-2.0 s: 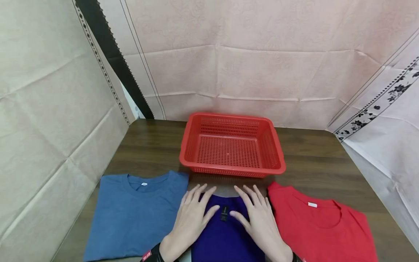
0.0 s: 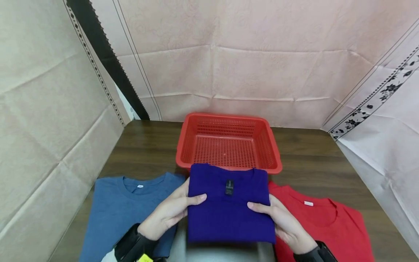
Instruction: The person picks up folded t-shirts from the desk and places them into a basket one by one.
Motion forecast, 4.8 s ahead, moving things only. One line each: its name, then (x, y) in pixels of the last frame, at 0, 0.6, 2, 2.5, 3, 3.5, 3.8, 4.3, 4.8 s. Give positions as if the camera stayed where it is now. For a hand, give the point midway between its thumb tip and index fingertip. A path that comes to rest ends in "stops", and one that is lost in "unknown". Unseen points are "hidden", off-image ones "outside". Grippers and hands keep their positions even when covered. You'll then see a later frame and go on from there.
folded purple t-shirt: (230, 205) (232, 162) (220, 154) stops
left hand: (202, 181) (210, 148) (213, 138) (211, 161) (205, 150) (140, 183) (97, 197) (96, 207) (106, 205)
right hand: (246, 198) (248, 158) (241, 150) (236, 163) (220, 153) (189, 194) (186, 199) (176, 201) (161, 202)

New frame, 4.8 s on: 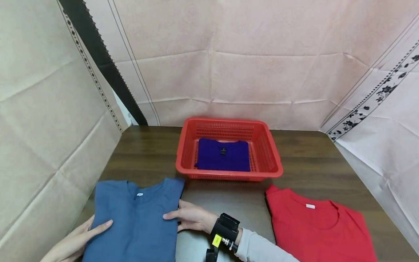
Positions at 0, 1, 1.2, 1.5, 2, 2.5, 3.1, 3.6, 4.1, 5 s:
folded blue t-shirt: (134, 224) (126, 217) (128, 211) (138, 204) (170, 183) (203, 166) (226, 148) (229, 146) (227, 153) (225, 154)
left hand: (106, 214) (84, 213) (89, 207) (97, 196) (130, 177) (167, 157) (197, 137) (203, 136) (200, 145) (209, 163)
right hand: (163, 209) (162, 200) (166, 193) (175, 184) (204, 168) (234, 156) (252, 143) (253, 139) (253, 145) (239, 169)

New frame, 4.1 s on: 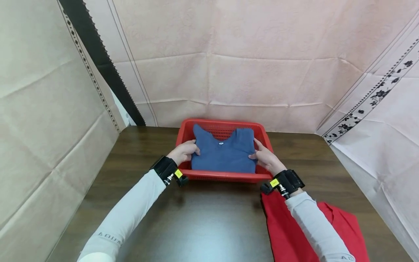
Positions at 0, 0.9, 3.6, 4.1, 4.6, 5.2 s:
folded red t-shirt: (301, 236) (301, 236) (315, 234) (319, 228) (311, 212) (272, 179)
left hand: (197, 146) (206, 164) (283, 223) (287, 215) (276, 199) (239, 167)
right hand: (250, 146) (236, 170) unknown

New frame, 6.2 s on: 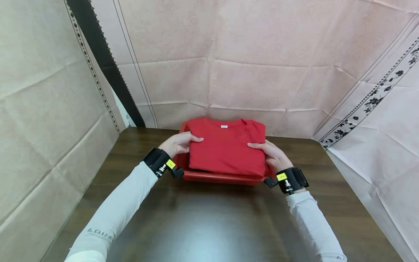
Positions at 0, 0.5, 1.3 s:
folded red t-shirt: (227, 148) (223, 154) (220, 156)
left hand: (202, 137) (198, 145) (206, 163)
right hand: (250, 142) (247, 148) (232, 167)

